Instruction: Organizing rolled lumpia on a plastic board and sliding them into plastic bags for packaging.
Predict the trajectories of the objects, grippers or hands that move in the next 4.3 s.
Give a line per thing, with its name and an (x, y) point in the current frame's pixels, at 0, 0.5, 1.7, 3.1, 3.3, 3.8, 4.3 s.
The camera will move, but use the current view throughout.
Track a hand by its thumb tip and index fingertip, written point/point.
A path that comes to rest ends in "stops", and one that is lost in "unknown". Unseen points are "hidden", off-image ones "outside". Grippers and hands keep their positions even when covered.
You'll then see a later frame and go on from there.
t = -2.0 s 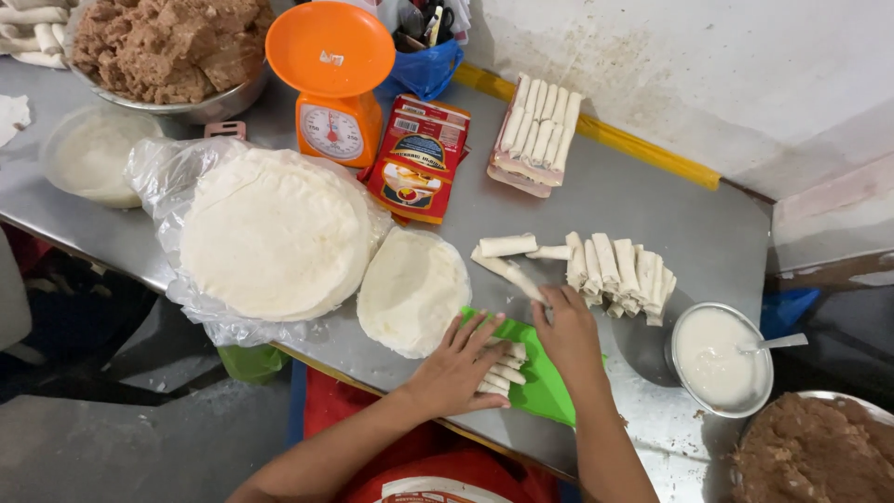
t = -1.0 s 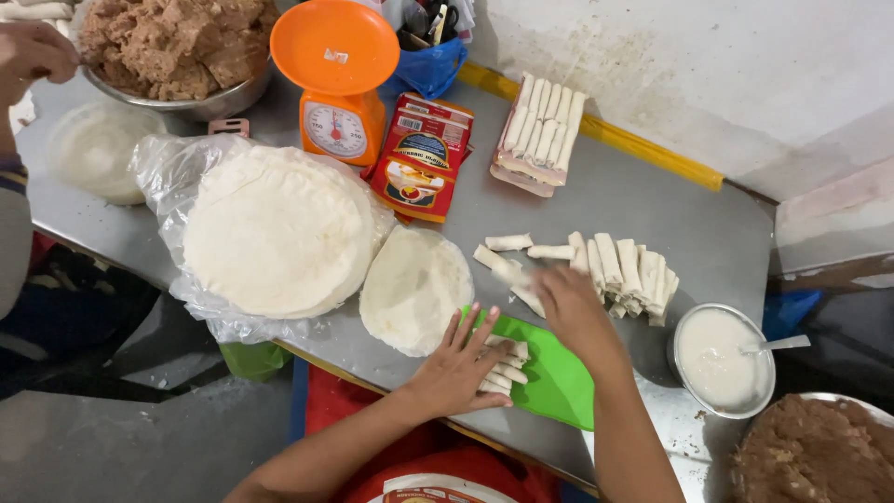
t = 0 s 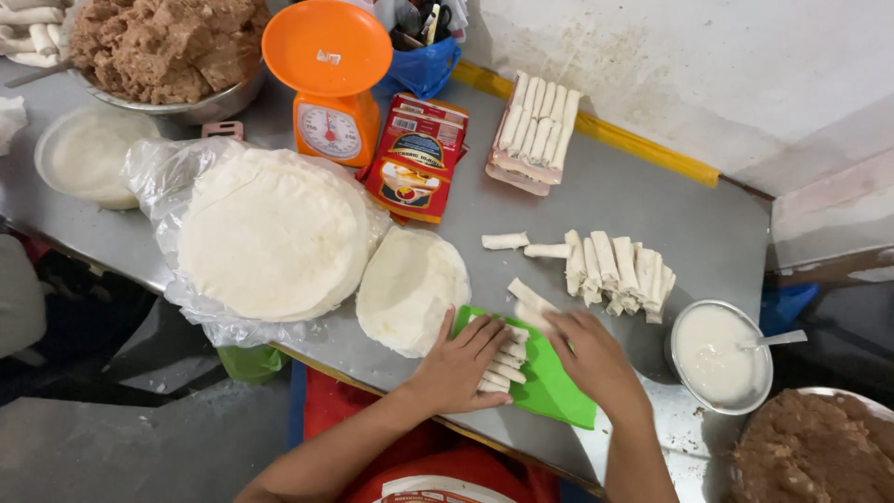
rolled lumpia: (510, 333) (498, 325) (498, 325) (499, 322) (500, 323) (492, 317) (493, 317)
rolled lumpia: (531, 298) (536, 300) (549, 394) (549, 389) (549, 389) (538, 387) (538, 397)
rolled lumpia: (534, 317) (538, 400) (539, 407) stops
left hand: (512, 400)/(509, 331) (530, 409)/(521, 343) (518, 409)/(527, 389) (476, 341)/(483, 293) (505, 351)/(498, 308) (532, 403)/(534, 355) (523, 418)/(533, 381)
right hand: (549, 334)/(544, 315) (545, 386)/(535, 390) (559, 401)/(553, 395) (523, 345)/(534, 325) (527, 350)/(530, 329) (549, 399)/(548, 383) (556, 356)/(558, 340)

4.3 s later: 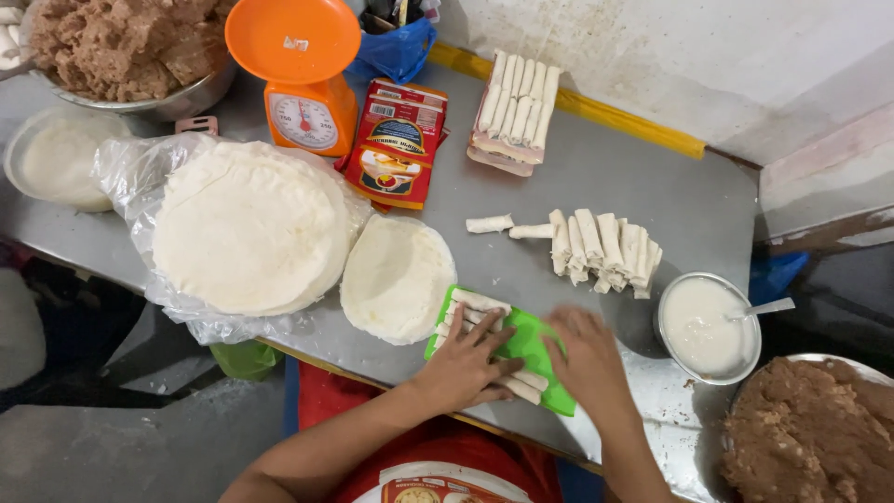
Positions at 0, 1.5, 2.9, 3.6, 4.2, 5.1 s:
rolled lumpia: (489, 224) (518, 270) (531, 355) stops
left hand: (512, 399)/(521, 363) (511, 396)/(525, 359) (517, 401)/(534, 352) (516, 398)/(532, 354) (517, 401)/(534, 338) (515, 402)/(533, 345)
right hand: (544, 337)/(545, 321) (534, 285)/(531, 270) (590, 255)/(602, 242) (548, 347)/(535, 329) (606, 271)/(614, 255) (560, 346)/(546, 332)

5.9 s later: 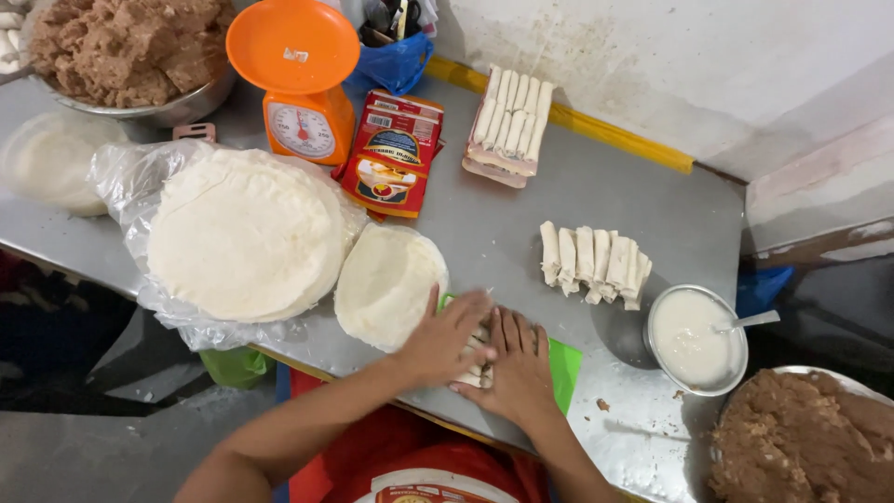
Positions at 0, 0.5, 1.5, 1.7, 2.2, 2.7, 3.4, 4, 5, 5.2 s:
green plastic board: (503, 358) (503, 358) (503, 358) (515, 380) (551, 390) (570, 355) (522, 368) (517, 354) stops
printed plastic packaging bag: (393, 154) (390, 165) (400, 291) (402, 282) (420, 287) (427, 279) (445, 271) (455, 260) (434, 268) (470, 252)
rolled lumpia: (472, 310) (472, 310) (472, 310) (489, 313) (536, 325) (551, 290) hidden hidden hidden hidden
left hand: (494, 349)/(491, 300) (394, 208)/(397, 206) (444, 280)/(424, 260) (434, 266)/(444, 245) (453, 288)/(465, 267) (472, 289)/(482, 281) (495, 311)/(506, 300) (490, 303)/(499, 292) (484, 316)/(501, 300) (482, 323)/(504, 309)
right hand: (451, 382)/(494, 313) (451, 385)/(494, 312) (457, 406)/(482, 300) (470, 398)/(503, 313) (508, 392)/(553, 327) (527, 345)/(567, 299) (480, 362)/(523, 304) (470, 358)/(519, 297) (478, 356)/(507, 308) (483, 352)/(530, 300)

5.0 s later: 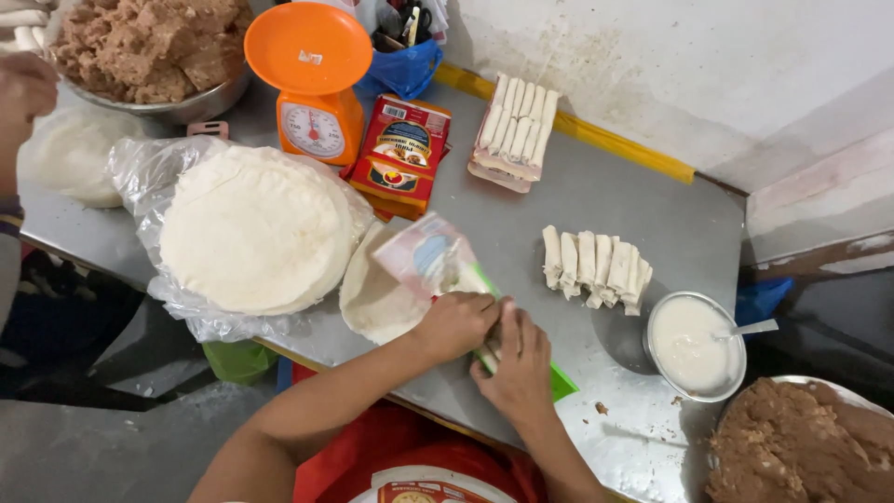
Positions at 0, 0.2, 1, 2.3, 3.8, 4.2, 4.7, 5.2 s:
green plastic board: (511, 342) (516, 348) (497, 347) (541, 335) hidden (471, 383) (500, 356) (500, 356)
printed plastic packaging bag: (439, 268) (474, 254) (454, 280) (544, 342) hidden (386, 76) (308, 21) (302, 42)
left hand: (486, 317)/(503, 302) (484, 324)/(507, 311) (488, 322)/(497, 309) (525, 368)/(534, 336) (520, 359)/(521, 354) (334, 35)/(341, 34) outside (238, 33)/(232, 39)
right hand: (480, 356)/(510, 309) (484, 353)/(533, 302) (468, 367)/(504, 304) (586, 334)/(562, 301) unknown

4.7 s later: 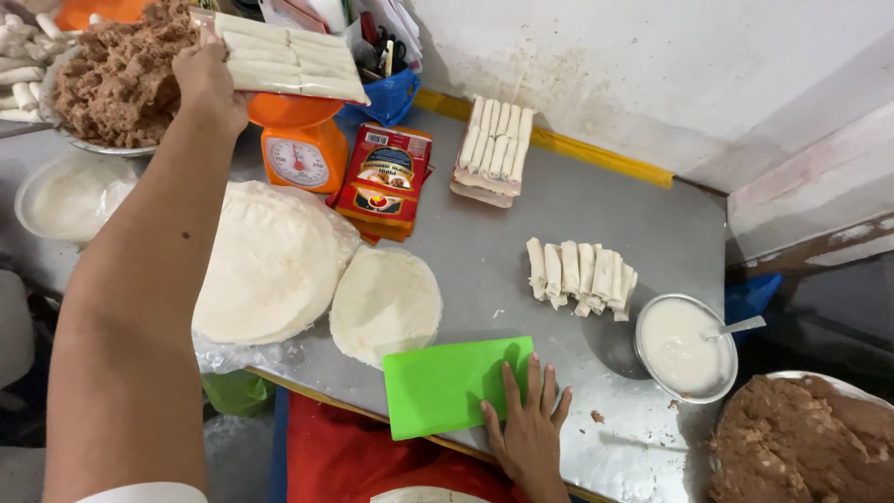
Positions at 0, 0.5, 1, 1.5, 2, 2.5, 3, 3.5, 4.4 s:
printed plastic packaging bag: (286, 60) (282, 79) (285, 81) (294, 52) (518, 97) (501, 133) stops
rolled lumpia: (536, 265) (536, 265) (536, 265) (536, 265) (536, 265) (538, 267) (516, 247) (463, 370) (457, 377)
rolled lumpia: hidden hidden hidden hidden hidden hidden (570, 274) (499, 341) (465, 365)
left hand: (220, 42)/(221, 41) (220, 75)/(215, 81) (185, 72)/(209, 92) outside (501, 109)/(506, 119) (526, 238)/(528, 236) (517, 243)/(518, 242) (459, 379)/(471, 356) (460, 384)/(470, 354)
right hand: (485, 404)/(506, 364) (471, 446)/(479, 406) (475, 444)/(481, 406) (476, 429)/(478, 403) (478, 426)/(480, 403) (520, 364)/(527, 348) (575, 300)/(581, 294) (514, 354)/(512, 346) (521, 281)/(541, 267)

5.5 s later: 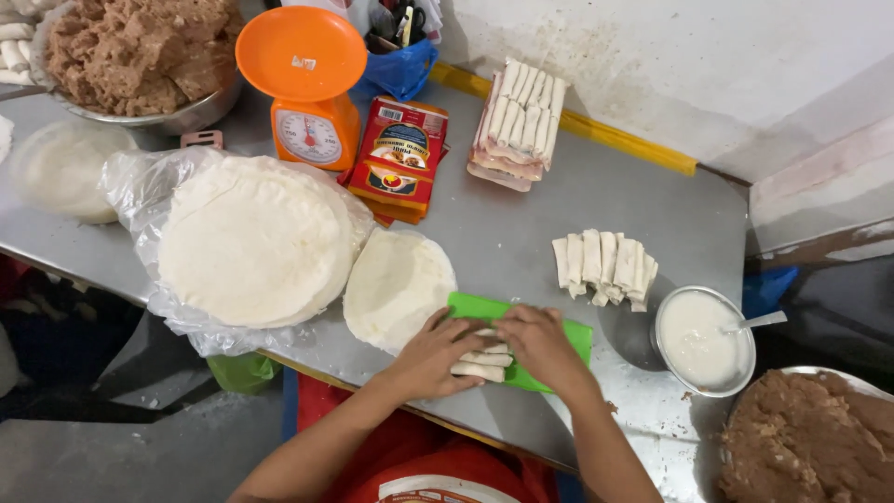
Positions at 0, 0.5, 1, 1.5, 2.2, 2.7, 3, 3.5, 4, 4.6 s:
rolled lumpia: hidden hidden hidden (548, 283) (493, 314) (510, 318) stops
rolled lumpia: hidden hidden hidden hidden (572, 267) (572, 267) (572, 267) (572, 267) (563, 264) (553, 237)
left hand: (485, 385)/(494, 339) (492, 390)/(499, 319) (497, 395)/(504, 341) (499, 397)/(502, 328) (441, 297)/(444, 261) (404, 170)/(450, 156) (415, 174)/(458, 162) (412, 176)/(453, 162) (560, 255)/(561, 260) (551, 252)/(542, 238)
right hand: (507, 329)/(499, 327) (589, 281)/(602, 265) (522, 332)/(521, 316) (566, 301)/(563, 286) (498, 341)/(515, 295) outside/(365, 473) outside/(366, 476) outside/(379, 478) (608, 284)/(636, 265) (663, 301)/(666, 287)

